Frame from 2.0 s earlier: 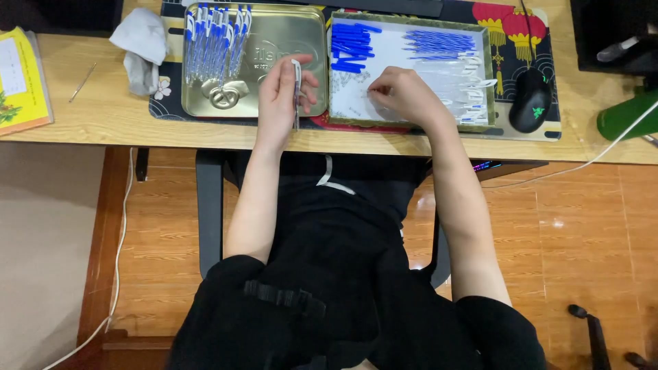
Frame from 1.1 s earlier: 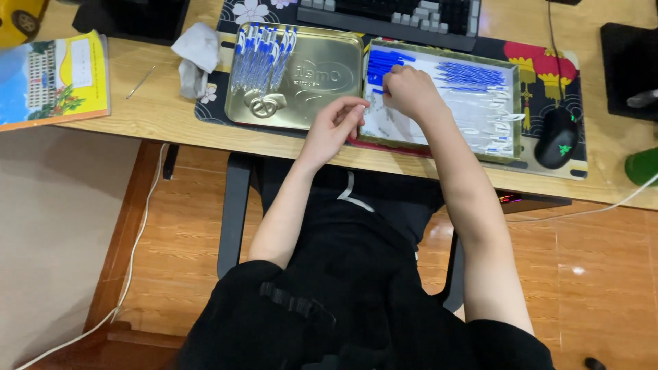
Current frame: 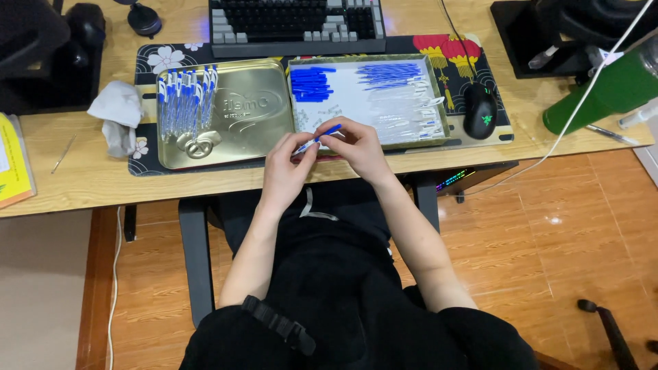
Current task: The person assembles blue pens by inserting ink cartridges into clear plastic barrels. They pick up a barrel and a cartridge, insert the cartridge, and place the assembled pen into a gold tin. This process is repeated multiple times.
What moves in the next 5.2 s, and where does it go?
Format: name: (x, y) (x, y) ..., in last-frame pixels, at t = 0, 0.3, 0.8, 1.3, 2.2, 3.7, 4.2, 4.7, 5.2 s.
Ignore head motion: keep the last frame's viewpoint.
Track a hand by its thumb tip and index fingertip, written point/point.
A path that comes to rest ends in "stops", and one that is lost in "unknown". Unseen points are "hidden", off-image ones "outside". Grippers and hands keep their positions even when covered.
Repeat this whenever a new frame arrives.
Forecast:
clear pen barrel with white clip: (304, 147) (298, 150) (288, 155) (282, 160) (289, 146) (304, 143) (201, 94) (217, 85) (216, 94)
left hand: (315, 145)/(315, 138) (319, 147)/(317, 138) (315, 148)/(316, 140) (321, 152)/(322, 142) (307, 148)/(307, 136) (323, 142)/(306, 115) (214, 92)/(196, 80) (219, 83)/(208, 80) (266, 76)/(260, 91)
right hand: (320, 140)/(318, 132) (320, 142)/(319, 123) (317, 142)/(314, 133) (323, 145)/(326, 145) (421, 113)/(431, 77) (294, 214)/(303, 224) (292, 215)/(289, 218) (382, 94)/(384, 101) (346, 85)/(344, 87)

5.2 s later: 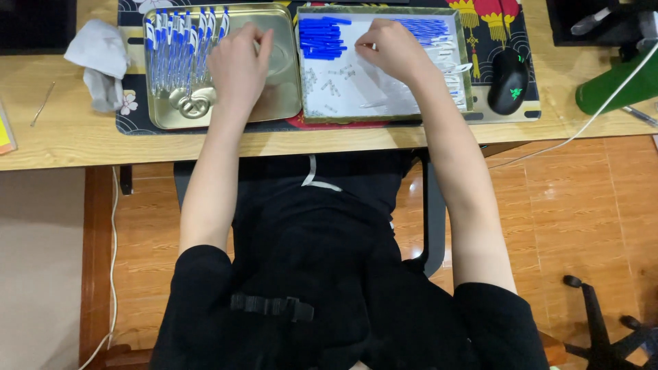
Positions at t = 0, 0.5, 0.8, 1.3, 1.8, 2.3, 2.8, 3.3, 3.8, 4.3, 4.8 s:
blue pen plunger: hidden (343, 44) (314, 73) (300, 84) outside (349, 161) (328, 89) (313, 94) (283, 105) (280, 109) (280, 113)
left hand: (270, 31)/(263, 49) (305, 58)/(298, 74) (314, 61)/(314, 68) (309, 92)/(310, 86) outside/(427, 357) (411, 303)/(422, 288) (339, 89)/(338, 79) (326, 89)/(328, 87) (300, 94)/(303, 87) (300, 96)/(302, 91) (299, 102)/(302, 98)
right hand: (361, 48)/(358, 50) (349, 48)/(351, 51) (328, 85)/(326, 77) (351, 79)/(344, 74) (349, 66)/(342, 62) (367, 49)/(361, 48) (344, 76)/(342, 68) (346, 82)/(344, 75) (333, 197)/(329, 198) (335, 194)/(328, 195) (348, 140)/(337, 133)

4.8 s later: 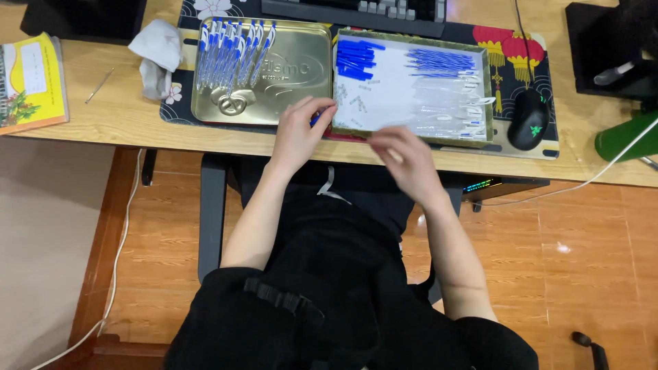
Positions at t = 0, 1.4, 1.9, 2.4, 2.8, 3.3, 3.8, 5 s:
blue pen plunger: (315, 117) (335, 113) (370, 109) (363, 109) (358, 110) (350, 111) (348, 112) (344, 111)
clear pen barrel with white clip: hidden hidden hidden hidden (378, 88) (374, 97) (371, 102) (363, 105)
left hand: (334, 109)/(337, 106) (352, 110)/(353, 107) (388, 107)/(385, 105) (361, 92)/(374, 82) (370, 73)/(385, 100) (376, 102)/(376, 102) (374, 109)/(369, 105) (372, 112)/(362, 108)
right hand: (374, 150)/(365, 142) (437, 60)/(433, 59) (447, 76)/(444, 85) (448, 74)/(446, 83) (389, 89)/(388, 84) (389, 70)/(391, 64) (383, 82)/(386, 78) (466, 65)/(463, 65)

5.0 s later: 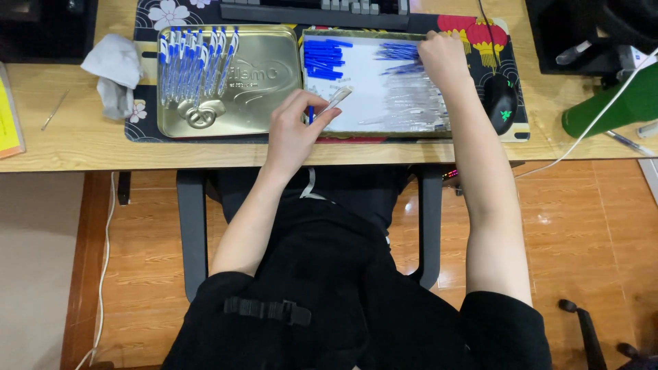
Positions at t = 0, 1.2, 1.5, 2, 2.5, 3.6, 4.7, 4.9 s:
blue pen plunger: (311, 114) (297, 115) (302, 114) (328, 151) (327, 168) (343, 120) (373, 97) (372, 97)
clear pen barrel with white clip: (329, 106) (315, 103) (323, 104) (349, 122) (354, 139) (322, 102) (330, 106) (330, 107)
thin blue ink cartridge: (409, 64) (389, 76) (378, 80) hidden hidden hidden hidden hidden
left hand: (339, 112)/(328, 109) (322, 108)/(309, 104) (327, 108)/(315, 105) (348, 134)/(348, 129) (348, 148)/(353, 145) (328, 103)/(323, 98) (329, 105)/(328, 101) (328, 107)/(327, 103)
right hand: (432, 54)/(429, 55) (418, 64)/(408, 61) (399, 70)/(391, 69) (337, 112)/(330, 112) (340, 140)/(341, 135) (338, 119)/(339, 117) (373, 93)/(372, 88) (370, 92)/(369, 90)

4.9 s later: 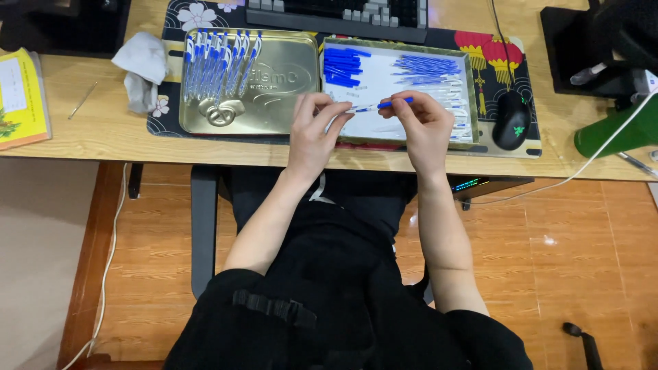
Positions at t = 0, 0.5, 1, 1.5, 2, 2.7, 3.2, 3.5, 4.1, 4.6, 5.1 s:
blue pen plunger: (394, 103) (387, 108) (364, 117) (375, 119) (384, 122) hidden hidden hidden hidden hidden hidden
clear pen barrel with white clip: (352, 110) (358, 112) (348, 118) (349, 120) (358, 122) (189, 47) hidden hidden hidden hidden hidden
clear pen barrel with white clip: hidden hidden hidden hidden hidden hidden hidden (430, 94) (363, 101) (321, 95) (332, 85)
left hand: (350, 110)/(349, 106) (350, 113)/(350, 108) (353, 120)/(352, 108) (352, 127)/(347, 116) (359, 128)/(354, 118) (208, 57)/(199, 45) (274, 83)/(275, 79) (290, 89)/(293, 84) (355, 117)/(369, 97) (310, 110)/(316, 99) (325, 100)/(328, 89)
right hand: (393, 98)/(391, 96) (390, 104)/(400, 78) (372, 108)/(379, 60) (407, 103)/(409, 59) (412, 103)/(413, 61) (420, 80)/(411, 62) (420, 90)/(419, 86) (427, 92)/(425, 93) (369, 110)/(370, 106) (356, 92)/(350, 82) (353, 92)/(352, 89)

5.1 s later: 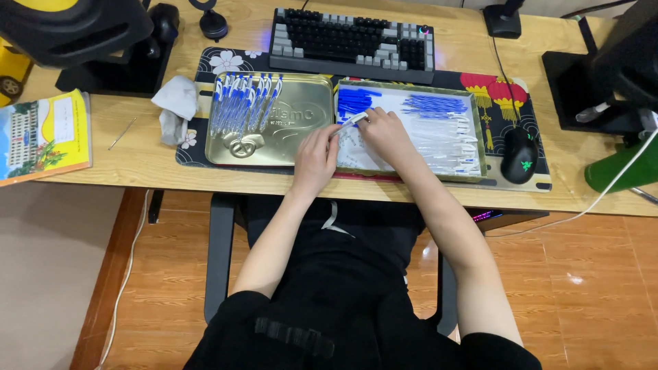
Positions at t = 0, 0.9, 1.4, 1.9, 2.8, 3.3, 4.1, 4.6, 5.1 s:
clear pen barrel with white clip: (345, 123) (346, 130) (346, 134) (346, 135) (354, 158) (355, 160) (343, 138) (339, 140) (335, 150)
left hand: (339, 137)/(342, 127) (339, 143)/(343, 133) (339, 144)/(343, 134) (339, 145)/(343, 135) (359, 162)/(359, 151) (358, 162)/(359, 151) (348, 143)/(344, 131) (345, 145)/(341, 135) (350, 152)/(342, 142)
right hand: (365, 129)/(364, 126) (365, 133)/(366, 134) (369, 141)/(364, 136) (379, 148)/(375, 146) (374, 155)/(375, 151) (372, 152)/(375, 149) (433, 109)/(437, 109) (442, 109)/(445, 107) (429, 123)/(424, 108)

